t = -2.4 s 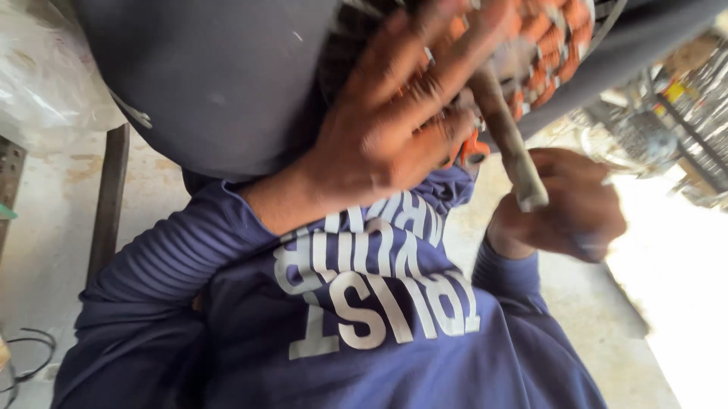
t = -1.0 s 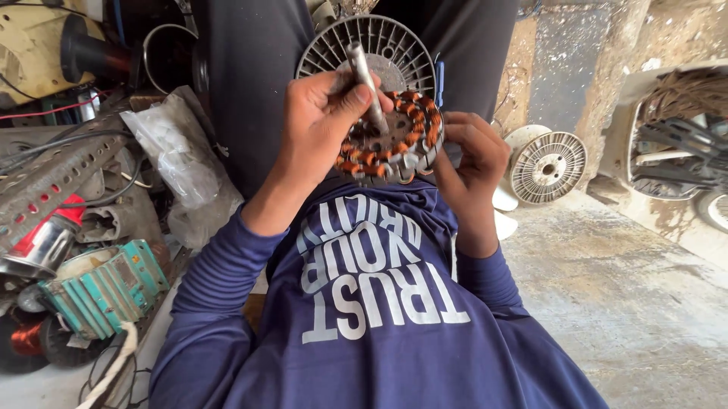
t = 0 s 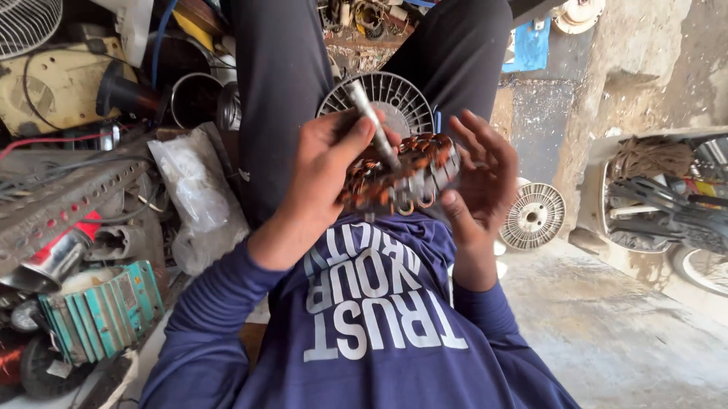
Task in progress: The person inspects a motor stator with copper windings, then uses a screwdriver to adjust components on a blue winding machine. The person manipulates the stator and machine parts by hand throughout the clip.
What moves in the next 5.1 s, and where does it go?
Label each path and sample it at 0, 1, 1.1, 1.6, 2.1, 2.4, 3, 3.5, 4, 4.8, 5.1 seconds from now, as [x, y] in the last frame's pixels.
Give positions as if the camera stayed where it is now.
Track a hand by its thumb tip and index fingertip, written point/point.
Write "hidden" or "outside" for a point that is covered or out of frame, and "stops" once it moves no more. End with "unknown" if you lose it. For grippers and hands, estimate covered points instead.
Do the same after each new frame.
copper-wound motor stator with shaft: [398, 170] [385, 124] [382, 121] [371, 122] [372, 141] [371, 139] [388, 127] [381, 106] [359, 95] [381, 88] [383, 88]
blue-handled screwdriver: [438, 122] [438, 122] [438, 122] [438, 122] hidden hidden hidden [443, 114] [406, 145] [399, 138] [402, 126]
left hand: [370, 119]/[386, 119] [347, 90]/[379, 93] [344, 89]/[374, 92] [338, 107]/[363, 100] [333, 119]/[366, 120] [344, 122]/[367, 118] [355, 120]/[383, 116] [361, 68]/[364, 79] [351, 50]/[359, 65] [349, 57]/[363, 86] [351, 59]/[362, 89]
right hand: [446, 193]/[478, 128] [379, 176]/[388, 172] [393, 189]/[402, 185] [456, 151]/[465, 144] [385, 124]/[380, 104] [382, 108]/[382, 103] [438, 109]/[444, 93] [441, 147]/[454, 118] [397, 126]/[405, 134] [391, 107]/[391, 115] [392, 102]/[393, 110]

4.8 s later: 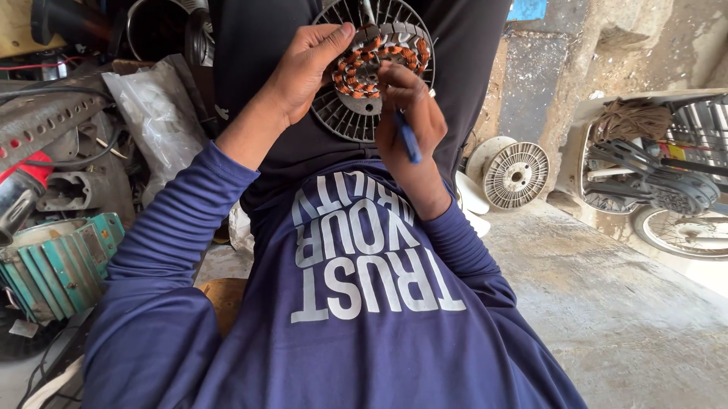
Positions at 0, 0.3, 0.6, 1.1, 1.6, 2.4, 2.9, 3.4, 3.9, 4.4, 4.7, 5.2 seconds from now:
blue-handled screwdriver: [398, 118] [402, 106] [399, 136] [398, 122] [395, 134] [399, 131] [401, 129] [403, 125] [382, 123] [393, 156] [395, 142] [395, 133]
right hand: [390, 85]/[390, 93] [391, 79]/[392, 87] [392, 103]/[395, 116] [390, 90]/[390, 102] [385, 101]/[390, 114] [390, 100]/[393, 112] [388, 94]/[392, 105] [391, 96]/[396, 105] [380, 90]/[379, 101] [383, 114]/[387, 127] [386, 107]/[389, 120] [387, 96]/[387, 105]

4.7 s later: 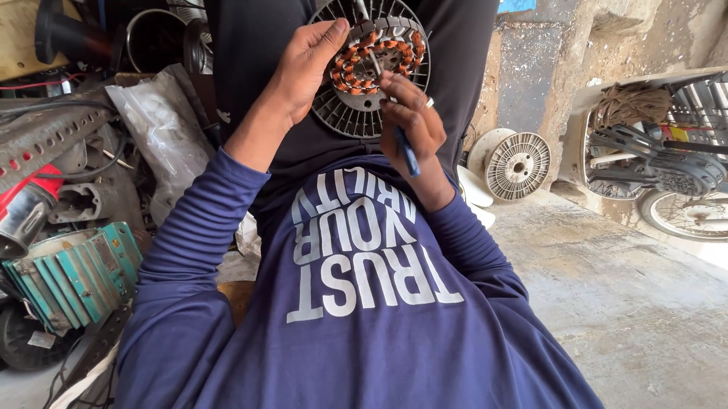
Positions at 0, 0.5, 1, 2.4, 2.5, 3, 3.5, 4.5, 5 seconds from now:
blue-handled screwdriver: [397, 126] [385, 118] [372, 106] [402, 91] [400, 103] [413, 126] [459, 70] [423, 85] [423, 40]
left hand: [339, 21]/[348, 57] [340, 24]/[351, 57] [345, 26]/[357, 48] [350, 22]/[366, 46] [350, 23]/[365, 50] [351, 25]/[362, 58] [352, 29]/[366, 59] [361, 30]/[363, 33] [312, 0]/[372, 2]
right hand: [385, 94]/[388, 107] [385, 82]/[386, 91] [387, 70]/[386, 82] [395, 74]/[395, 76] [394, 76]/[391, 76] [392, 98]/[398, 111] [420, 61]/[432, 61] [415, 102]/[421, 97] [431, 98]/[438, 94]

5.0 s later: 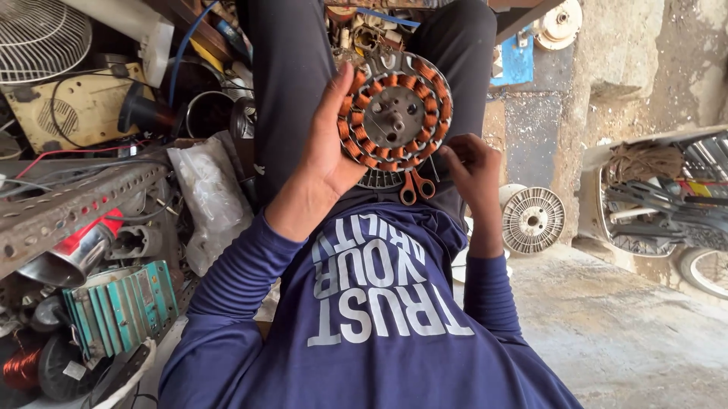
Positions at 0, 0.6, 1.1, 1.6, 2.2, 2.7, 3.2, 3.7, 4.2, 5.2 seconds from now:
copper-wound motor stator with shaft: [394, 114] [424, 164] [431, 171] [433, 192] [426, 183] [421, 183] [422, 175] [421, 167] [422, 162] [423, 153]
left hand: [342, 72]/[388, 73] [449, 240]/[399, 205] [432, 242]/[426, 234] [449, 283]/[429, 232] [409, 250]/[391, 225] [411, 222]/[407, 213] [402, 235]/[397, 220] [401, 223]/[399, 212] [385, 229]/[376, 215] [393, 200]/[390, 199]
right hand: [442, 149]/[448, 145] [479, 155]/[485, 142] [463, 162]/[479, 140] [421, 217]/[398, 158] [471, 211]/[422, 139] [487, 210]/[428, 128] [499, 209]/[424, 114] [496, 207]/[412, 105] unknown

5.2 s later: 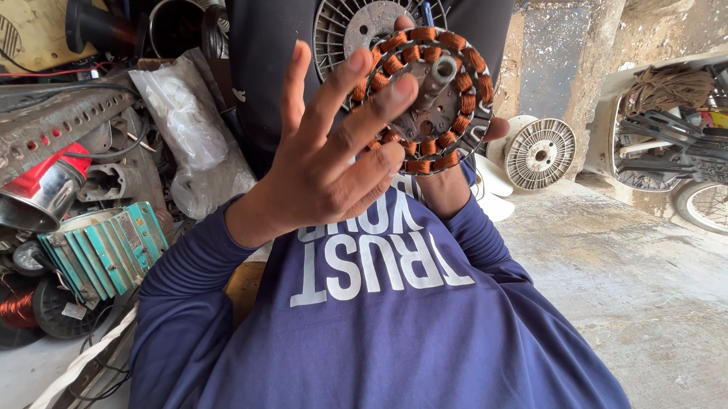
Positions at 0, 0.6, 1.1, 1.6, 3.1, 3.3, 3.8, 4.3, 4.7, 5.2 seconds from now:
copper-wound motor stator with shaft: [421, 101] [425, 105] [428, 108] [439, 129] [413, 128] [410, 128] [409, 119] [367, 37] outside outside
blue-handled screwdriver: [429, 16] [429, 16] [429, 16] [429, 16] [429, 16] [429, 16] [429, 16] [429, 16] outside outside
left hand: [382, 158]/[378, 156] [379, 172]/[383, 146] [372, 162]/[362, 135] [364, 168]/[361, 147] [421, 158]/[437, 121] [419, 153]/[435, 118] [411, 135]/[426, 113] outside outside outside

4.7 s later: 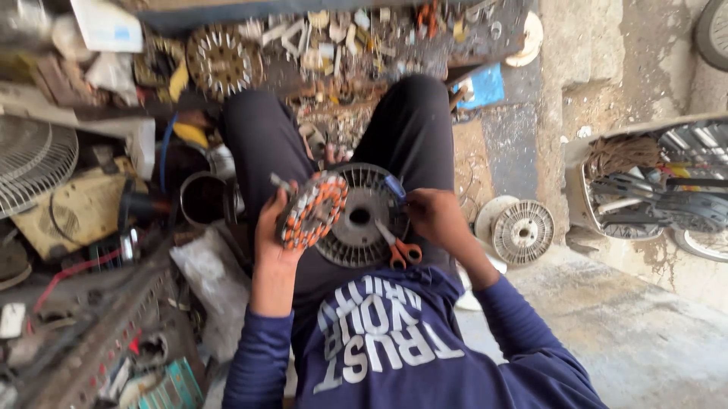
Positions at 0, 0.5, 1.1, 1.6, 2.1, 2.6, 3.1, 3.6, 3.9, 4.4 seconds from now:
copper-wound motor stator with shaft: [313, 211] [321, 208] outside outside outside hidden hidden hidden hidden hidden
blue-handled screwdriver: [400, 193] [411, 33] [413, 80] [413, 80] hidden hidden hidden hidden hidden hidden
orange-handled scissors: [398, 247] [398, 247] [395, 239] [441, 108] [418, 38] hidden hidden hidden hidden hidden
dark ribbed plastic spool: [358, 216] [358, 216] [358, 216] [358, 216] [358, 216] [381, 208] [369, 175] [344, 101] [500, 142] [579, 267]
left hand: [280, 190]/[293, 186] [294, 178]/[305, 178] outside outside outside [363, 161]/[357, 157] [318, 144]/[319, 142] [244, 109]/[233, 99] [335, 127]/[327, 96] [234, 143]/[244, 139]
right hand: [411, 203]/[413, 199] [426, 51]/[427, 34] [394, 266]/[399, 251] [444, 129]/[457, 111] [411, 50]/[418, 38] [417, 164]/[408, 147] [450, 157]/[425, 140] [494, 170]/[473, 130] [613, 155]/[620, 138] [600, 259]/[590, 246]

